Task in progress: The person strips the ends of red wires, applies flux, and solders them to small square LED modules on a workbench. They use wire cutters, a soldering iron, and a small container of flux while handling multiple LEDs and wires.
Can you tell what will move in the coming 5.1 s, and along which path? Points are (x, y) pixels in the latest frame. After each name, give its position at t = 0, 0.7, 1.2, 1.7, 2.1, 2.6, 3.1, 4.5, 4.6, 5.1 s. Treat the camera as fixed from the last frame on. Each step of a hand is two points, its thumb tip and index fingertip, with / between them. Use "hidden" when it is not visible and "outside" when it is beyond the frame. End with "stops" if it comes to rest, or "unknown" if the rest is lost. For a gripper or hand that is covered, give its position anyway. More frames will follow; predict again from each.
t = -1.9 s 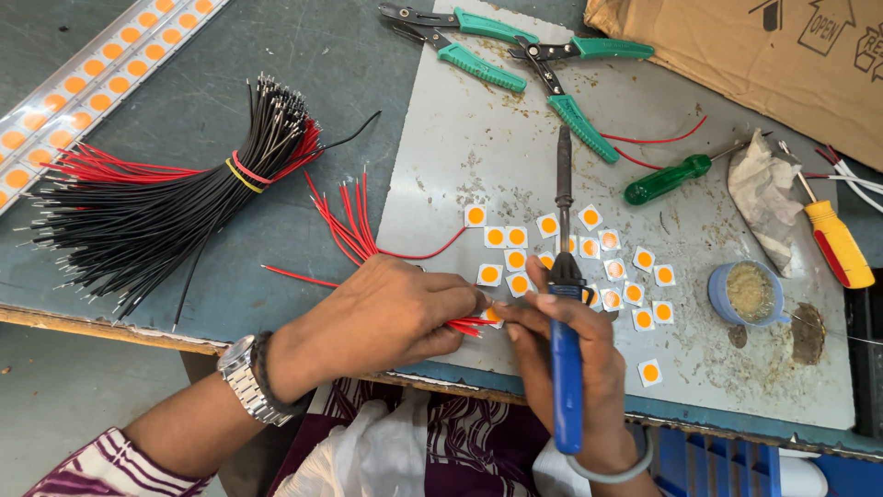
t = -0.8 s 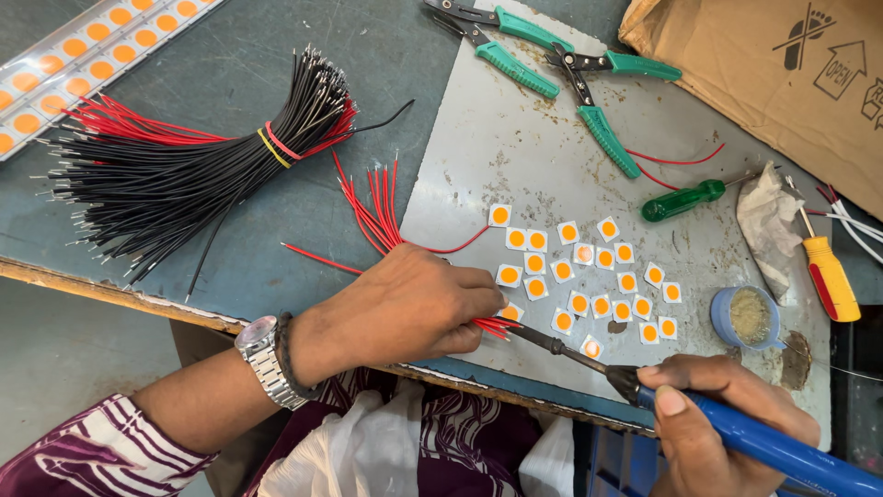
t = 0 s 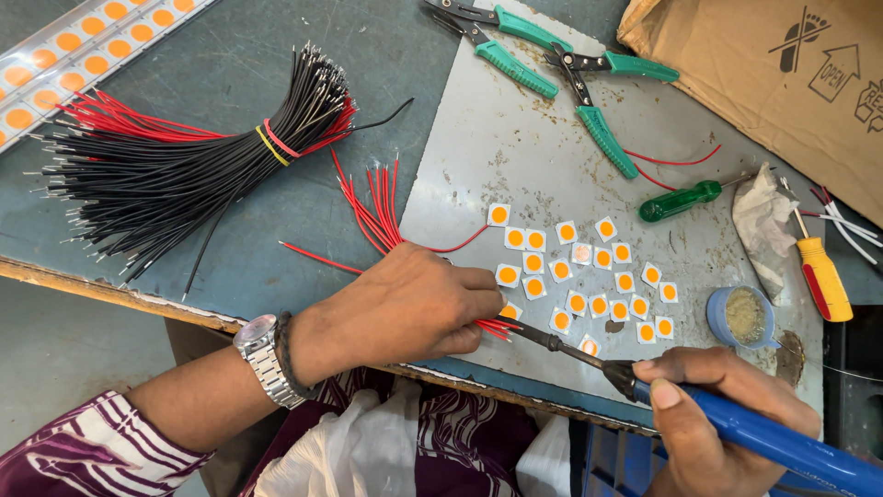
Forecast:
blue soldering iron: (662, 392) (723, 348) (597, 282) (584, 286) (569, 290) (564, 292) outside (813, 353) (809, 357) (729, 403)
small bunch of red wires: (390, 247) (391, 246) (367, 234) (393, 248) stops
square LED module: (508, 275) (508, 275) (490, 182) (504, 176) stops
square LED module: (508, 312) (508, 315) (489, 211) (503, 200) stops
square LED module: (534, 287) (534, 287) (533, 291) (529, 305) (513, 305) stops
left hand: (474, 336)/(485, 310) (471, 340)/(482, 311) (473, 252)/(472, 234) (477, 314)/(492, 286) (473, 327)/(482, 307) (473, 335)/(483, 306) (476, 340)/(494, 298) (477, 342)/(486, 304) stops
right hand: (670, 388)/(668, 364) (763, 359)/(764, 349) (547, 311)/(579, 282) (520, 323)/(563, 290) (517, 322)/(548, 291) (514, 322)/(548, 290) outside (872, 354)/(834, 346) (867, 353)/(830, 346) (765, 399)/(736, 396)

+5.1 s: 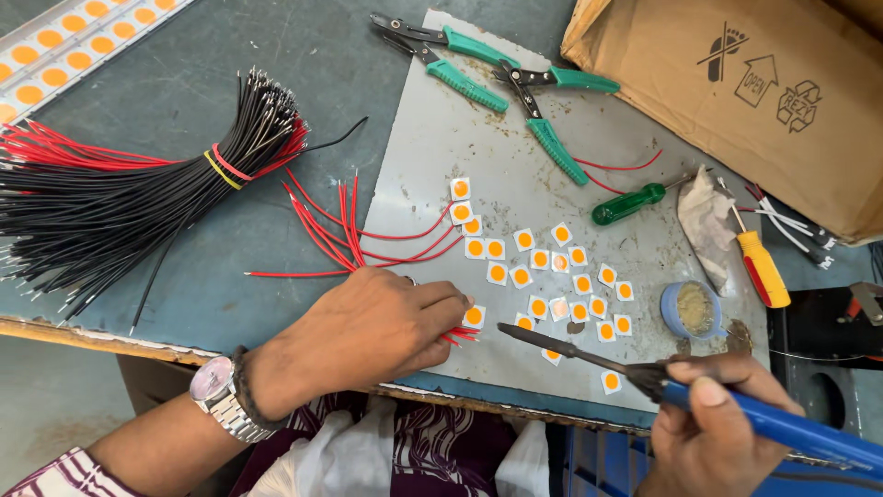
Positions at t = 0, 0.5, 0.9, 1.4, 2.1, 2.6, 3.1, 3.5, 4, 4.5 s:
blue soldering iron: (683, 392) (637, 387) (638, 382) (647, 388) (648, 400) (638, 398) stops
right hand: (714, 386)/(689, 385) (634, 371)/(625, 371) (628, 355)/(619, 352) (641, 363)/(629, 359) (638, 378)/(633, 365) (623, 376)/(617, 363) (635, 376)/(626, 366) (622, 371)/(616, 361) (633, 371)/(629, 362) (622, 372)/(616, 360)

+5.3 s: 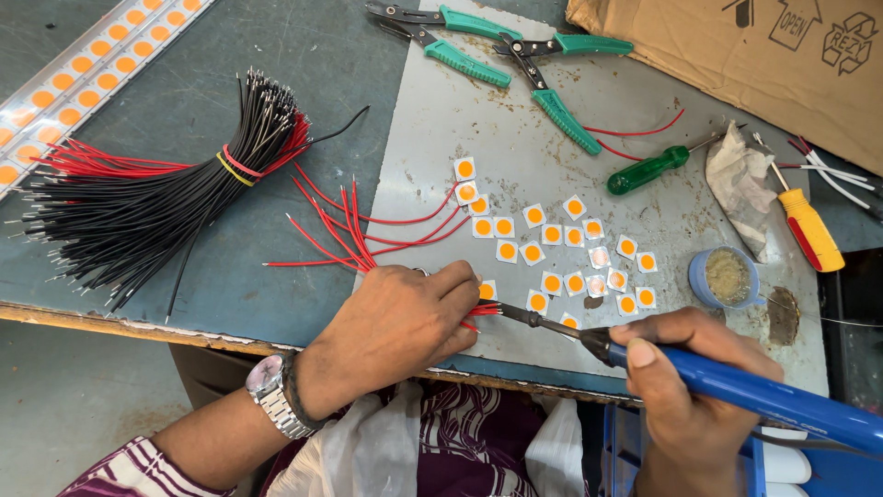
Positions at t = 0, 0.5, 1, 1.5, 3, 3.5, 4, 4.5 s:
blue soldering iron: (654, 362) (666, 356) (578, 229) (574, 266) (677, 319) (652, 364) stops
small bunch of red wires: (367, 266) (367, 266) (367, 266) (323, 253) (366, 259) stops
square LED module: (487, 290) (486, 292) (486, 291) (446, 183) (454, 190) stops
square LED module: (508, 250) (508, 250) (508, 250) (495, 294) stops
left hand: (471, 335)/(458, 304) (470, 334)/(455, 303) (464, 335)/(456, 304) (427, 246)/(425, 226) (466, 330)/(480, 292) (466, 335)/(470, 299) stops
right hand: (636, 338)/(632, 332) (662, 336)/(655, 335) (544, 260)/(553, 226) (518, 303)/(548, 273) (678, 364)/(706, 310) (650, 353)/(647, 339) (632, 354)/(637, 332) (634, 352)/(639, 325)

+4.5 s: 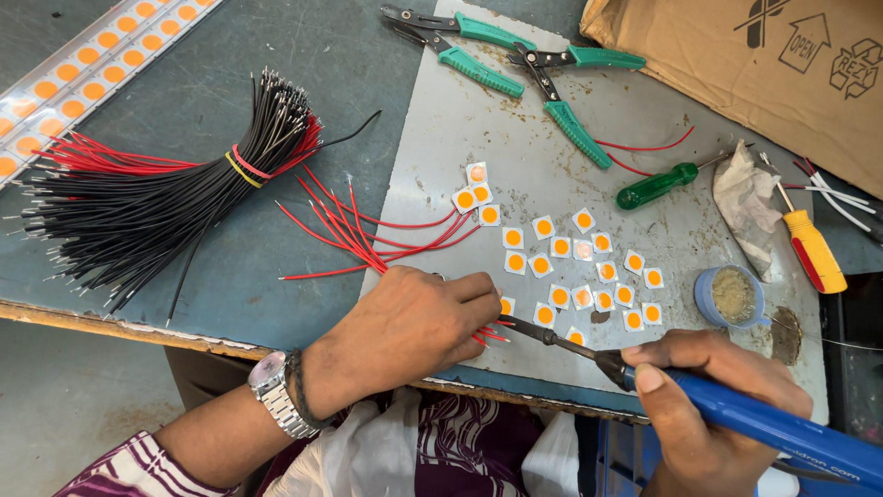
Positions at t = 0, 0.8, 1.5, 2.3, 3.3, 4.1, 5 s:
blue soldering iron: (662, 384) (724, 389) (820, 420) (675, 269) (571, 267) (580, 288) (737, 366)
small bunch of red wires: (381, 268) (380, 266) (378, 264) (341, 252) (364, 272) (409, 274) (411, 265)
square LED module: (465, 200) (465, 200) (465, 200) (461, 199) (475, 185) stops
square LED module: (505, 306) (504, 308) (502, 307) hidden (489, 221) (522, 288) (521, 285)
square LED module: (515, 262) (515, 262) (515, 262) (515, 262) (523, 306) stops
left hand: (478, 349)/(479, 316) (480, 350)/(478, 317) (477, 346)/(487, 308) (440, 268)/(438, 235) (475, 301)/(481, 269) (490, 337)/(495, 324) (494, 334)/(502, 313)
right hand: (646, 372)/(651, 344) (770, 382)/(741, 375) (876, 415)/(840, 413) (642, 306)/(669, 283) (539, 311)/(556, 276) (535, 329)/(566, 299) (793, 415)/(798, 368)

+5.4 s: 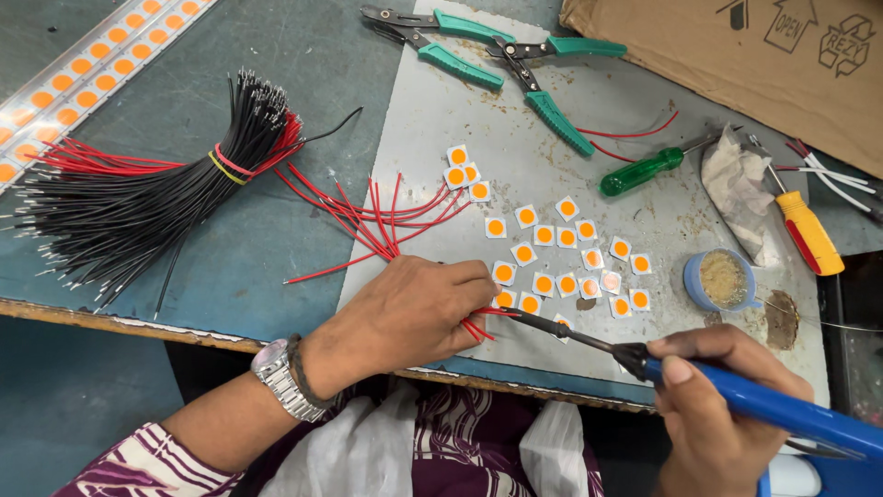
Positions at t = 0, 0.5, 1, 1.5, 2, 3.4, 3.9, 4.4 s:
blue soldering iron: (669, 373) (653, 370) (677, 364) outside (809, 241) (741, 368) (713, 402) (703, 404)
small bunch of red wires: (393, 255) (392, 257) (394, 258) (394, 257) (395, 257) (355, 244) (365, 261) (364, 260)
square LED module: (504, 273) (504, 273) (504, 273) (504, 273) (504, 273) (474, 215) stops
square LED module: (505, 298) (506, 298) (506, 299) (503, 301) (502, 303) (472, 191) stops
left hand: (475, 330)/(484, 300) (478, 334)/(473, 305) (478, 336)/(468, 307) (478, 331)/(478, 305) (477, 329)/(480, 306) (455, 266)/(465, 246) (470, 296)/(475, 279) (466, 297)/(470, 287)
right hand: (675, 362)/(669, 353) (645, 361)/(648, 345) (688, 349)/(687, 332) outside (865, 237)/(856, 254) (776, 358)/(743, 359) (723, 397)/(717, 385) (709, 407)/(710, 384)

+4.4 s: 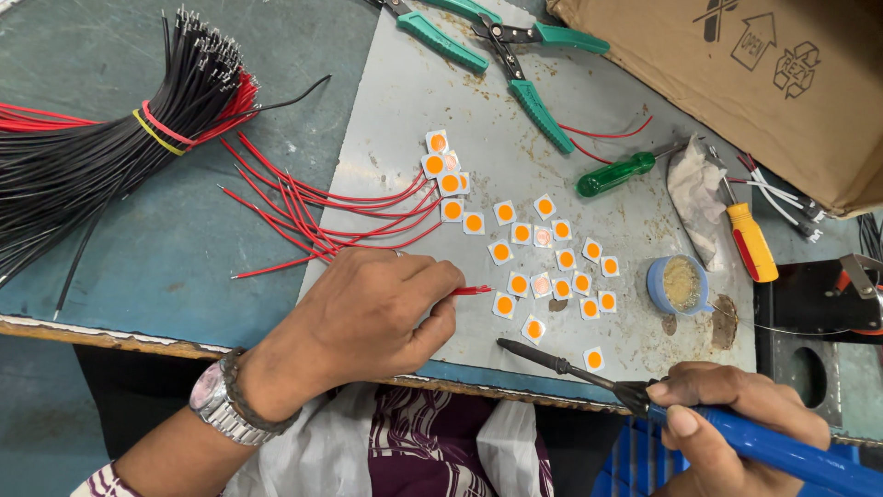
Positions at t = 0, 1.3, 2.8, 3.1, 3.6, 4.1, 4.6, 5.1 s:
blue soldering iron: (669, 409) (704, 337) (522, 273) (522, 272) (537, 286) (708, 376) (639, 373) (664, 371)
square LED module: (505, 305) (505, 305) (468, 308) (474, 307) (479, 312) stops
left hand: (445, 299)/(449, 288) (448, 320)/(442, 309) (442, 338)/(436, 322) (449, 336)/(449, 321) (441, 342)/(448, 312) (446, 331)/(461, 309) (442, 334)/(463, 307) (444, 335)/(456, 310)
right hand: (675, 412)/(675, 389) (752, 323)/(725, 323) (480, 319)/(505, 281) (483, 321)/(508, 281) (492, 327)/(519, 292) (755, 397)/(746, 380) (648, 361)/(639, 346) (686, 364)/(697, 345)

